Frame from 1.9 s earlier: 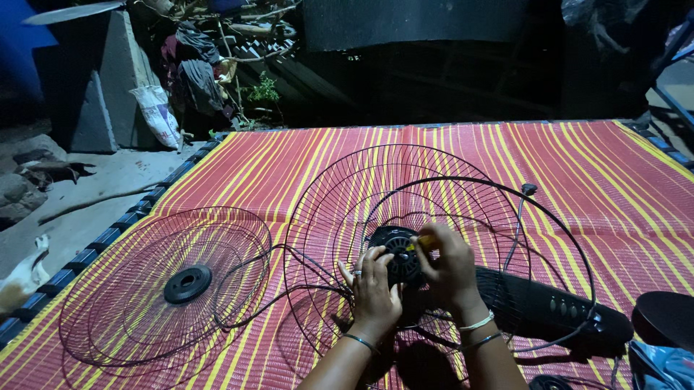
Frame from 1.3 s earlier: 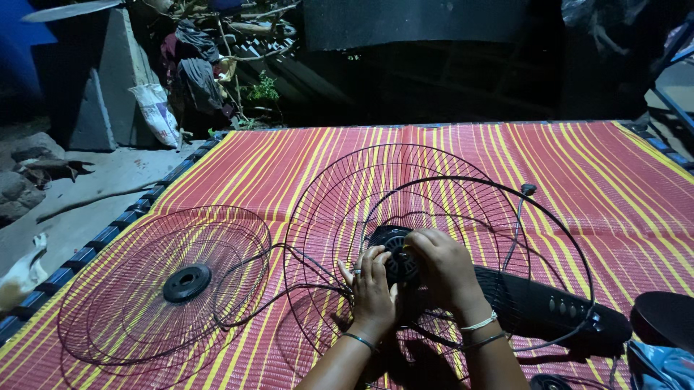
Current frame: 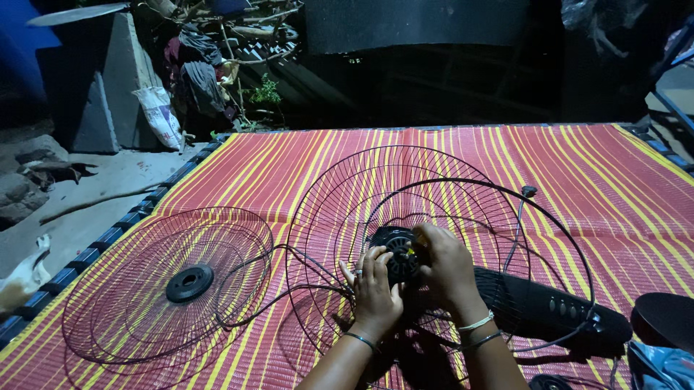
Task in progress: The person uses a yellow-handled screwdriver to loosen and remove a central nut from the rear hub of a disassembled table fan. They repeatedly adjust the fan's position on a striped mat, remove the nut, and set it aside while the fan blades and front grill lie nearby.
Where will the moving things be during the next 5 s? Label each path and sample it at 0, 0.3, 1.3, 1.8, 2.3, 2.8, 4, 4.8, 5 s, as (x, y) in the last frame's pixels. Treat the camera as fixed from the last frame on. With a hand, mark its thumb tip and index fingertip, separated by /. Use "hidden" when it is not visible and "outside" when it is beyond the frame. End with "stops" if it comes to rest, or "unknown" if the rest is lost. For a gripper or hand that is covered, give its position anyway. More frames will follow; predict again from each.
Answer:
yellow-handled screwdriver: (413, 249) (411, 249) (420, 250) (418, 249) (416, 249) (414, 248) hidden (417, 245) (437, 237)
right hand: (420, 260)/(417, 227) (410, 242)/(419, 228) (418, 248)/(415, 232) (412, 254)/(407, 234) (415, 253)/(410, 234) (416, 243)/(423, 229) (410, 254)/(411, 239) (424, 233)/(431, 231) (451, 224)/(457, 225)

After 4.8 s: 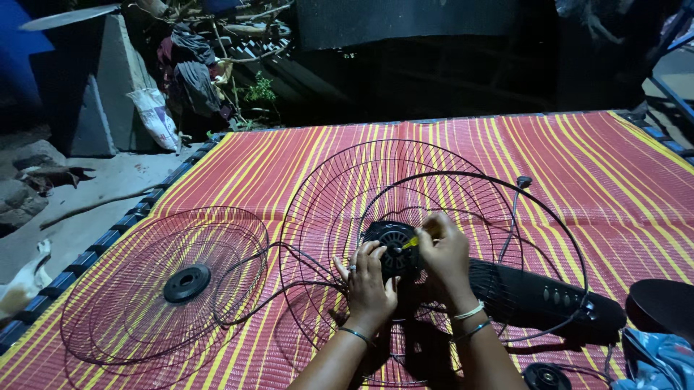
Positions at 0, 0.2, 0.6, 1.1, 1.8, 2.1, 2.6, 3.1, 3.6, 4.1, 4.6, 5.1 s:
yellow-handled screwdriver: (412, 242) (431, 233) (432, 233) (422, 234) (412, 238) (408, 240) (401, 243) (415, 231) (411, 234) (419, 228) (428, 225) (414, 235)
right hand: (419, 230)/(425, 227) (446, 220)/(451, 221) (448, 224)/(453, 221) (434, 220)/(442, 222) (405, 257)/(404, 232) (404, 248)/(404, 234) (403, 253)/(408, 232) (420, 227)/(427, 217) (413, 234)/(420, 223) (425, 231)/(428, 219) (431, 228)/(437, 220) (419, 235)/(425, 219)

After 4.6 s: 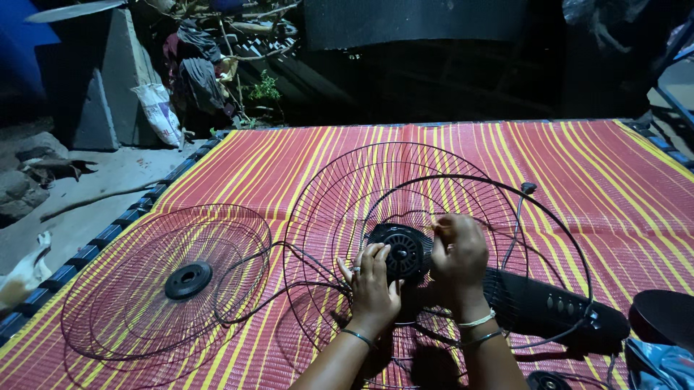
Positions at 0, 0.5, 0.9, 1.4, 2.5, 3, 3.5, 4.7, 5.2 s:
yellow-handled screwdriver: (435, 227) (420, 237) (419, 238) (419, 240) (445, 240) (440, 240) (438, 230) (452, 222) (436, 238)
right hand: (438, 230)/(444, 223) (425, 237)/(432, 222) (424, 242)/(426, 230) (417, 242)/(427, 231) (435, 234)/(443, 229) (426, 238)/(438, 235) (429, 235)/(438, 217) (440, 226)/(472, 201) (419, 237)/(441, 230)

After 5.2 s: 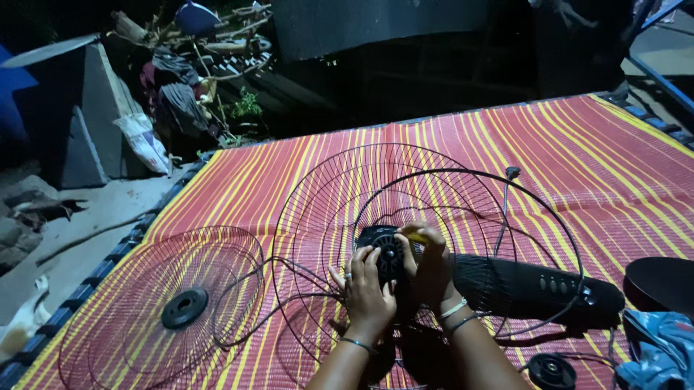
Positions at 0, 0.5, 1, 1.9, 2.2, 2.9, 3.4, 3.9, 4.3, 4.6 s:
yellow-handled screwdriver: (416, 237) (418, 231) (416, 238) (495, 327) (514, 328) (485, 340) (480, 354) (477, 352) (477, 349) (479, 355)
black fan body with rear wire grill: (387, 253) (386, 255) (387, 258) (394, 265) (386, 272) (385, 265) (387, 258) stops
left hand: (392, 283)/(377, 251) (392, 283)/(376, 250) (395, 285)/(374, 247) (399, 294)/(384, 261) (390, 294)/(374, 267) (393, 291)/(375, 262) (393, 287)/(379, 255) stops
right hand: (401, 239)/(419, 229) (405, 235)/(420, 220) (406, 240)/(418, 232) (484, 342)/(495, 314) (495, 344)/(506, 319) (481, 362)/(484, 341) (473, 371)/(480, 352) (469, 371)/(478, 355) (470, 371)/(480, 356) (469, 373)/(481, 360)

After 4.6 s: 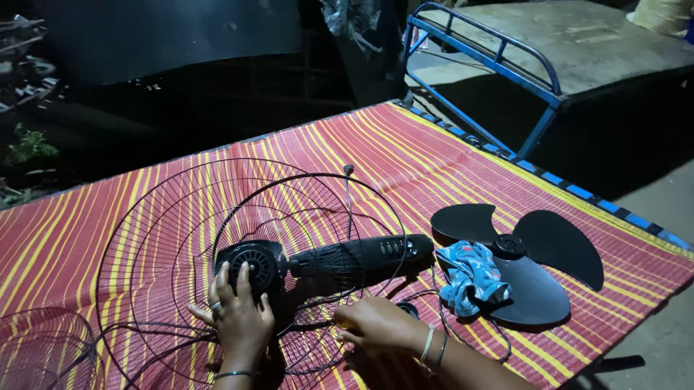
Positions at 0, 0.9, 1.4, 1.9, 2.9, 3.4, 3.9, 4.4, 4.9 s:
yellow-handled screwdriver: (343, 321) (337, 326) (333, 323) (311, 295) (375, 277) (360, 276) (381, 257) (378, 258) (389, 253)
black fan body with rear wire grill: (253, 269) (253, 266) (250, 268) (250, 270) (249, 276) (249, 272) (271, 290) (269, 295) (265, 285)
left hand: (264, 296)/(243, 266) (265, 292)/(244, 262) (262, 293)/(236, 261) (261, 296)/(227, 265) (228, 292)/(192, 271) (128, 326)/(125, 320) outside outside/(157, 380) (195, 324)/(198, 300)
right hand: (338, 339)/(345, 325) (336, 344)/(339, 328) (336, 334)/(334, 326) (322, 316)/(310, 306) (358, 279)/(374, 267) (352, 285)/(358, 277) (382, 263)/(377, 255) (376, 262)/(378, 251) (386, 258)/(388, 242)

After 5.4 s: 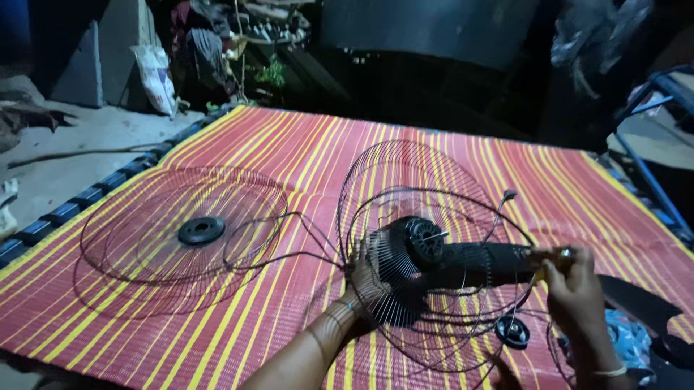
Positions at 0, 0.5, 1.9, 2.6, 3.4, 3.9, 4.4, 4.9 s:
yellow-handled screwdriver: (541, 271) (478, 208) (438, 216) (437, 215) (448, 226) (433, 212) (427, 233) (432, 238)
left hand: (399, 280)/(384, 242) (393, 276)/(379, 250) (388, 265)/(389, 247) (394, 266)/(391, 243) (393, 267)/(392, 249) (379, 253)/(384, 242) (397, 265)/(390, 243) (387, 264)/(388, 246)
right hand: (547, 262)/(555, 251) (475, 200)/(480, 190) (434, 222)/(440, 201) (431, 226)/(439, 201) (454, 219)/(460, 217) (427, 221)/(433, 203) (430, 247)/(419, 222) (448, 251)/(428, 230)

